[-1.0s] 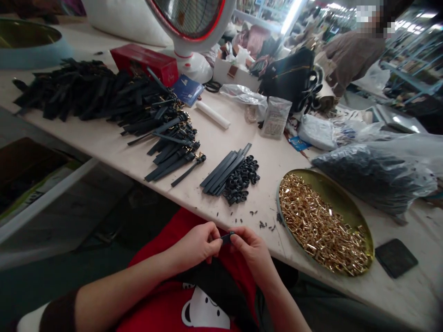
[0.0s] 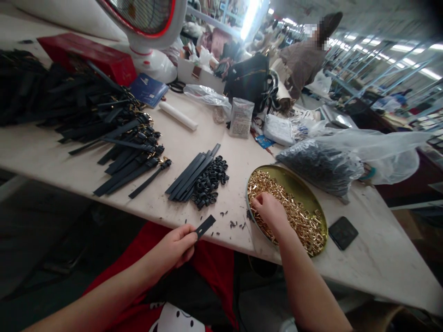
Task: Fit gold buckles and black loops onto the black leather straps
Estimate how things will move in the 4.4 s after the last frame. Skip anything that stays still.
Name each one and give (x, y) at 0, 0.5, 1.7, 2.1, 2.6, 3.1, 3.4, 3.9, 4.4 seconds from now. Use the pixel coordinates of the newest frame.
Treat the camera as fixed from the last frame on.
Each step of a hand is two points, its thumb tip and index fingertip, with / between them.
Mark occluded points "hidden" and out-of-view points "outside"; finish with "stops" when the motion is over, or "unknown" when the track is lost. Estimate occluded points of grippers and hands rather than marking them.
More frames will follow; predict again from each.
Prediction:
black leather strap: (201, 230) (195, 244) (191, 236) (193, 247) (192, 274) (187, 280) (190, 263) (192, 257) (190, 266)
gold buckle: (254, 200) (214, 236) (200, 249) (200, 262) (206, 265) (202, 266) (206, 254) hidden hidden
small black loop: hidden hidden (187, 241) (190, 252) hidden hidden hidden hidden hidden
left hand: (202, 234)/(198, 242) (197, 257)/(198, 256) (197, 250)/(196, 245) (197, 264)/(199, 257) (189, 282)/(190, 293) (186, 293)/(184, 303) (186, 275)/(185, 285) (190, 264)/(192, 256) (190, 274)/(187, 264)
right hand: (254, 200)/(257, 203) (213, 236)/(221, 244) (199, 253)/(201, 263) (198, 267)/(200, 257) (205, 266)/(210, 261) (203, 265)/(208, 260) (208, 255)/(212, 251) (199, 254)/(196, 273) (192, 267)/(191, 268)

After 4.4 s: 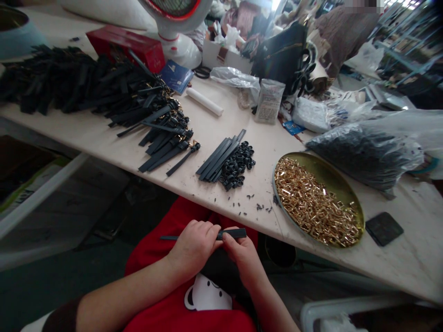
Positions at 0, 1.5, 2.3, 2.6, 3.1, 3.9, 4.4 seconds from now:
black leather strap: (221, 235) (227, 234) (217, 218) (219, 224) (227, 237) (231, 230) (231, 239)
gold buckle: hidden hidden (235, 232) (238, 232) (232, 232) (224, 231) (224, 238)
left hand: (222, 242)/(218, 234) (225, 242)/(220, 239) (217, 222)/(210, 233) (216, 230)/(212, 241) (225, 241)/(225, 251) (226, 236)/(222, 248) (232, 245)/(220, 253)
right hand: (224, 235)/(222, 236) (226, 235)/(226, 242) (239, 224)/(232, 220) (243, 226)/(233, 217) (235, 230)/(237, 216) (234, 229)/(231, 234) (229, 241)/(234, 242)

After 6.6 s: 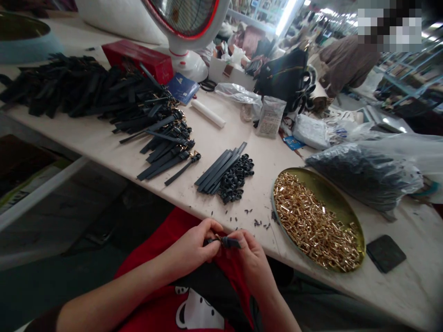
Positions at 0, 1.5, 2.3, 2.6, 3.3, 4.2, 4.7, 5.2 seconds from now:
black leather strap: (226, 242) (212, 277) (211, 283) (210, 273) (180, 162) (179, 170) stops
black leather strap: hidden hidden hidden hidden hidden (204, 178) (228, 152) (232, 199)
gold buckle: (219, 238) hidden (230, 286) (228, 284) (195, 155) (192, 154) stops
left hand: (221, 244)/(223, 236) (214, 288)/(215, 277) (213, 290)/(208, 302) (213, 283)/(206, 306) (189, 165)/(185, 165) (221, 160)/(218, 164) (227, 150)/(227, 151) (232, 204)/(223, 210)
right hand: (235, 235)/(228, 243) (216, 281)/(215, 283) (218, 280)/(213, 275) (216, 279)/(209, 268) (230, 212)/(235, 198) (298, 210)/(294, 203) (292, 198)/(287, 197) (287, 200)/(286, 202)

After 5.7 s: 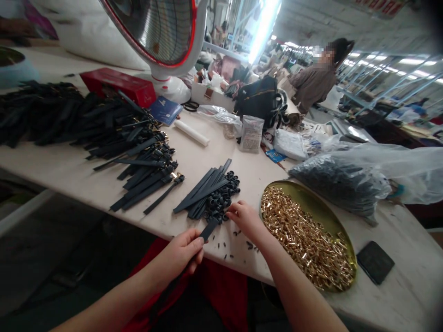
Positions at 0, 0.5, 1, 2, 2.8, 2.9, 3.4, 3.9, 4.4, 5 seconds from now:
black leather strap: (202, 238) (204, 266) (209, 290) (224, 249) (214, 276) (212, 278) (212, 274) (217, 275) (216, 276) (217, 308)
gold buckle: hidden hidden hidden (273, 215) (227, 276) (224, 279) (227, 272) (213, 274) (209, 273) (207, 307)
small black loop: (227, 213) (239, 231) (223, 282) hidden hidden hidden hidden hidden hidden hidden
left hand: (208, 240)/(204, 247) (209, 267)/(211, 271) (208, 297)/(208, 311) (224, 254)/(220, 267) (224, 286)/(225, 282) (221, 287)/(222, 283) (217, 285)/(218, 288) (213, 285)/(212, 292) (214, 279)/(209, 296) (210, 316)/(205, 327)
right hand: (229, 214)/(228, 215) (235, 236)/(238, 237) (224, 286)/(226, 276) (273, 217)/(272, 223) (225, 277)/(223, 272) (224, 284)/(218, 292) (231, 280)/(231, 268) (218, 277)/(214, 278) (218, 279)/(217, 281) (212, 311)/(220, 314)

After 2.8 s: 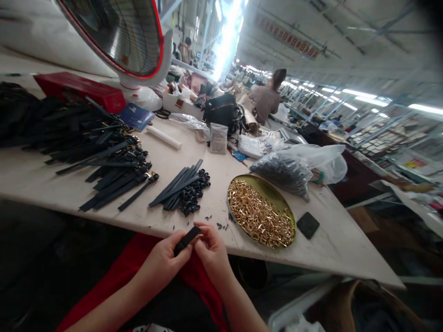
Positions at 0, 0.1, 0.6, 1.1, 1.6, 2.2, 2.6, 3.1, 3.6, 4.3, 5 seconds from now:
black leather strap: (186, 241) (184, 242) (184, 240) (189, 245) (188, 245) (190, 266) (189, 269) (177, 250) (183, 223) (189, 250) (176, 259)
gold buckle: (196, 239) (194, 242) (197, 238) (186, 244) (183, 244) (182, 267) (179, 269) (177, 247) hidden hidden hidden
small black loop: hidden hidden hidden hidden hidden hidden hidden hidden (197, 210) (193, 249) (184, 258)
left hand: (193, 245)/(195, 245) (191, 246)/(193, 246) (187, 245)/(190, 251) (186, 250)/(185, 256) (187, 246)/(183, 260) (184, 271)/(180, 281) (182, 278)/(176, 287) (181, 251)/(183, 248) (185, 223)/(183, 233) (190, 253)/(185, 266) (181, 258)/(179, 253)
right hand: (194, 240)/(193, 237) (194, 245)/(189, 251) (199, 241)/(200, 235) (190, 245)/(188, 248) (190, 247)/(190, 249) (186, 269)/(192, 271) (185, 271)/(193, 274) (187, 243)/(185, 246) (198, 212)/(198, 213) (195, 245)/(200, 244) (187, 252)/(183, 255)

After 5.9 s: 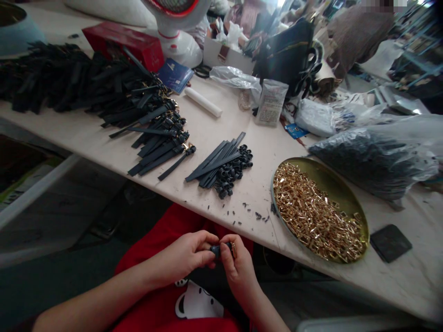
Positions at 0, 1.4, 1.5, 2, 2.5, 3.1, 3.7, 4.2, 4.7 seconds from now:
black leather strap: (216, 251) (164, 151) (156, 146) hidden hidden hidden hidden hidden hidden
black leather strap: (213, 166) (213, 166) (213, 166) (213, 166) (213, 166) (213, 166) (224, 179) (194, 262) (199, 228)
heap of gold buckles: (318, 213) (311, 212) (314, 213) (298, 205) (300, 202) (295, 212) (314, 211) (308, 211) (308, 211)
left hand: (217, 258)/(223, 247) (182, 149)/(177, 130) (181, 144)/(175, 125) unknown
right hand: (223, 247)/(221, 248) (334, 225)/(341, 218) (343, 229)/(352, 222) (340, 217)/(338, 216) (329, 197)/(327, 193) (333, 205)/(327, 200) (296, 193)/(300, 183) (232, 221)/(232, 217) (228, 191)/(230, 194)

